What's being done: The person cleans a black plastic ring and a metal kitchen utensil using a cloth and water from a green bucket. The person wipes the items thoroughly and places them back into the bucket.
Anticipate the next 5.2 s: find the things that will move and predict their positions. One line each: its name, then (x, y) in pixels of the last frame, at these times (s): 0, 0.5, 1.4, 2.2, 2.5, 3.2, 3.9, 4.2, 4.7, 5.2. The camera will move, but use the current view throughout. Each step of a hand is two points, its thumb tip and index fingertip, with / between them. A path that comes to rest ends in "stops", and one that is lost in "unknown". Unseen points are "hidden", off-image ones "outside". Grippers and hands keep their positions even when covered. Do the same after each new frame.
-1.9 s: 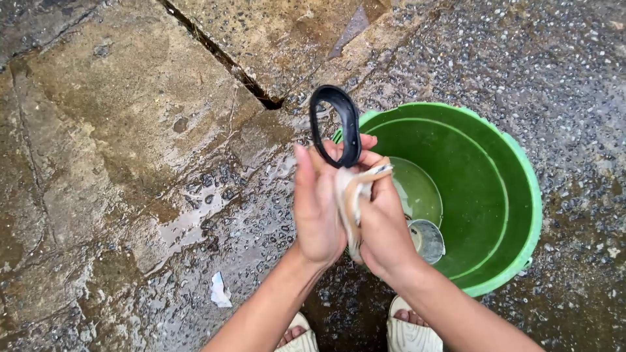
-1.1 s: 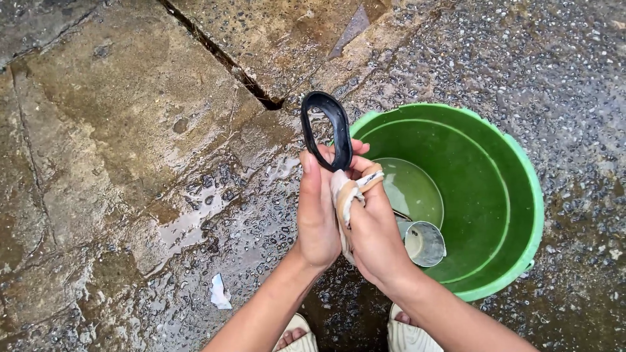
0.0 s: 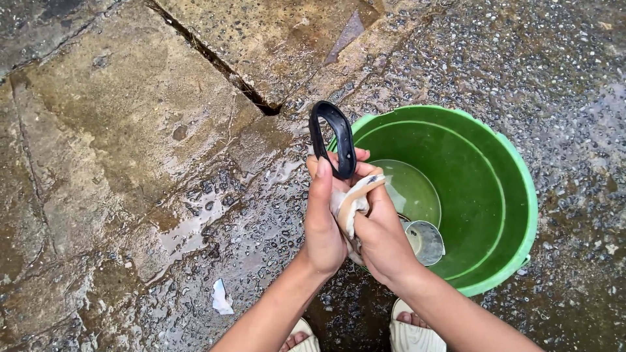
black plastic ring: (333, 139) (336, 145) (310, 164) (391, 143) (404, 173) (420, 209) (381, 165) (324, 171) (325, 180) (311, 182)
white and beige cloth: (352, 206) (357, 204) (418, 182) (444, 165) (479, 198) (466, 202) (443, 193) (395, 196) stops
left hand: (322, 167)/(345, 169) (279, 161)/(336, 159) (291, 174)/(303, 166) (376, 167)/(387, 130) (385, 186)/(387, 187) (399, 213)/(398, 207) (352, 169)/(372, 146) (316, 191)/(312, 158) (316, 203)/(309, 172) (298, 207)/(295, 173)
right hand: (332, 224)/(345, 163) (348, 194)/(349, 166) (402, 203)/(405, 200) (470, 166)/(459, 171) (481, 209)/(484, 222) (460, 215)/(482, 228) (446, 203)/(440, 172) (360, 190)/(338, 160) (351, 185)/(325, 152) (391, 172)/(383, 172)

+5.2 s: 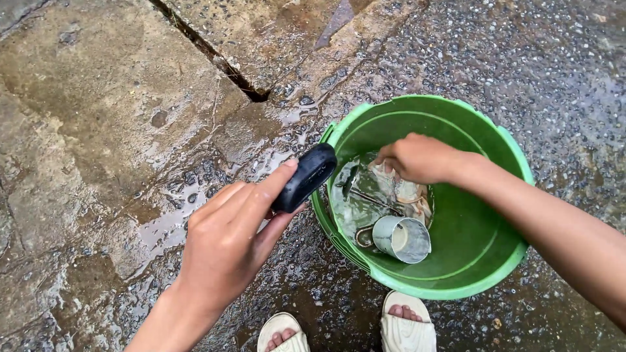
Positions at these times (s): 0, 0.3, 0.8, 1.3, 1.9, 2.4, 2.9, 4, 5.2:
black plastic ring: (304, 178) (315, 185) (315, 178) (344, 154) (417, 135) (401, 140) (395, 157) (405, 138) (402, 170)
white and beige cloth: (403, 190) (407, 194) (418, 196) (575, 178) hidden hidden hidden outside outside
left hand: (289, 204)/(287, 168) (303, 215)/(300, 176) (314, 212)/(305, 158) (347, 181)/(334, 158) (394, 163)/(417, 136) (393, 166)/(408, 140) (351, 179)/(392, 156) (385, 174)/(390, 160) (393, 197)/(388, 182)
right hand: (386, 165)/(377, 165) (406, 200)/(390, 166) (401, 190)/(401, 187) (416, 159)/(414, 167) (450, 137)/(445, 114) (398, 143)/(396, 114) (402, 142)/(399, 125) (373, 170)/(367, 170) (388, 142)/(382, 140)

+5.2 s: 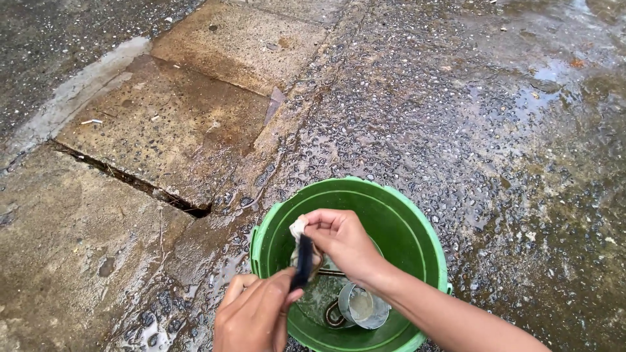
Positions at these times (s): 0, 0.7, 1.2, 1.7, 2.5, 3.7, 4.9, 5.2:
black plastic ring: (303, 260) (299, 249) (298, 248) (286, 267) (290, 268) (290, 261) (287, 247) (288, 260)
white and beige cloth: (305, 242) (299, 258) (298, 266) (304, 258) (309, 276) (314, 285) (308, 288) (309, 282)
left hand: (302, 286)/(295, 275) (315, 288)/(296, 250) (281, 288)/(289, 267) (291, 298)/(286, 295) (298, 307)/(284, 321) (305, 281)/(290, 287) (293, 284)/(295, 272) (306, 290)/(293, 256)
right hand: (300, 231)/(294, 232) (291, 240)/(294, 247) (287, 250)/(290, 250) (294, 247)/(285, 242) (283, 259)/(281, 255) (284, 249)/(286, 250) (280, 260)/(279, 267) (286, 253)/(286, 258)

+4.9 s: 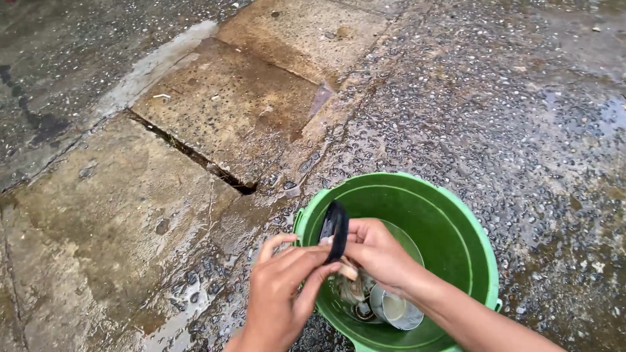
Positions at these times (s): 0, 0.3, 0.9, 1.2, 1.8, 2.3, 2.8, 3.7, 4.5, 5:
black plastic ring: (335, 232) (335, 244) (319, 245) (331, 231) (330, 233) (346, 225) (323, 229) (305, 249) (322, 246) (319, 254)
white and beige cloth: (347, 276) (349, 270) (344, 263) (348, 267) (351, 258) (338, 257) (339, 258) (332, 241) (336, 243) (339, 246)
left hand: (336, 268)/(340, 257) (350, 276)/(340, 242) (327, 253)/(334, 252) (339, 261)/(340, 258) (347, 256)/(353, 255) (364, 260)/(347, 229) (310, 237)/(316, 252) (284, 220)/(305, 220) (339, 252)/(317, 257) (311, 251)/(293, 256)
right hand: (323, 244)/(321, 251) (329, 239)/(328, 243) (334, 237)/(330, 245) (329, 242)/(326, 246) (335, 228)/(331, 229) (351, 253)/(348, 248) (340, 227)/(337, 230) (329, 235)/(321, 211) (335, 235)/(326, 233) (336, 235)/(330, 233)

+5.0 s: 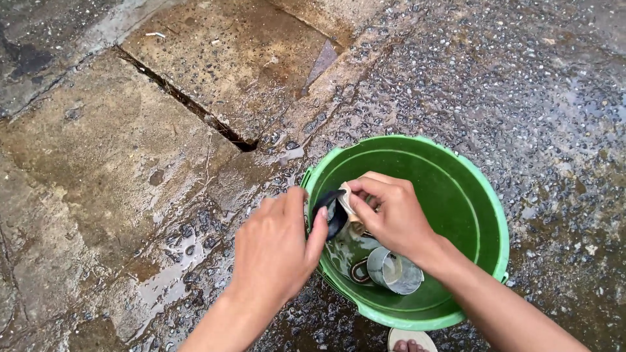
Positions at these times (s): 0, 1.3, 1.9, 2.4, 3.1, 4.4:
black plastic ring: (331, 213) (356, 167) (337, 246) (326, 207) (329, 232) (253, 250)
white and beige cloth: (351, 207) (358, 206) (371, 180) (347, 207) (339, 218) (384, 224)
left hand: (324, 209)/(302, 213) (347, 198)/(339, 179) (308, 196)/(328, 232) (308, 188)/(312, 192) (332, 218)/(310, 232) (244, 268)/(242, 242)
right hand: (349, 195)/(342, 193) (351, 180)/(341, 178) (376, 164)/(370, 158) (345, 205)/(333, 181) (344, 210)/(330, 207) (380, 216)/(378, 215)

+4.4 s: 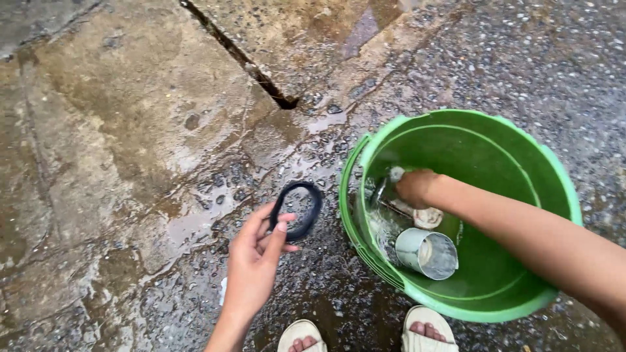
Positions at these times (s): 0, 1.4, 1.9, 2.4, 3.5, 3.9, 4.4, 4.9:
black plastic ring: (296, 210) (399, 195) (410, 205) (418, 198) (401, 181) (401, 181) hidden hidden
white and beige cloth: (419, 207) (434, 210) (434, 210) (434, 210) (419, 215) (379, 220) (409, 197) (334, 228)
metal utensil with looped rod and oval base: (390, 205) (390, 205) (390, 205) (390, 205) (390, 205) (381, 209) (436, 193) hidden
left hand: (283, 227)/(282, 201) (326, 259)/(331, 229) (320, 257)/(326, 233) (325, 262)/(331, 241) (326, 270)/(331, 250) (328, 266)/(334, 248) (314, 265)/(320, 245) (349, 325)/(289, 169)
right hand: (416, 198)/(413, 197) (408, 185)/(407, 189) (398, 202)/(386, 200) (415, 188)/(424, 188) (419, 226)/(408, 202) (382, 225)/(388, 225) (439, 210)/(429, 197) (416, 240)/(405, 225)

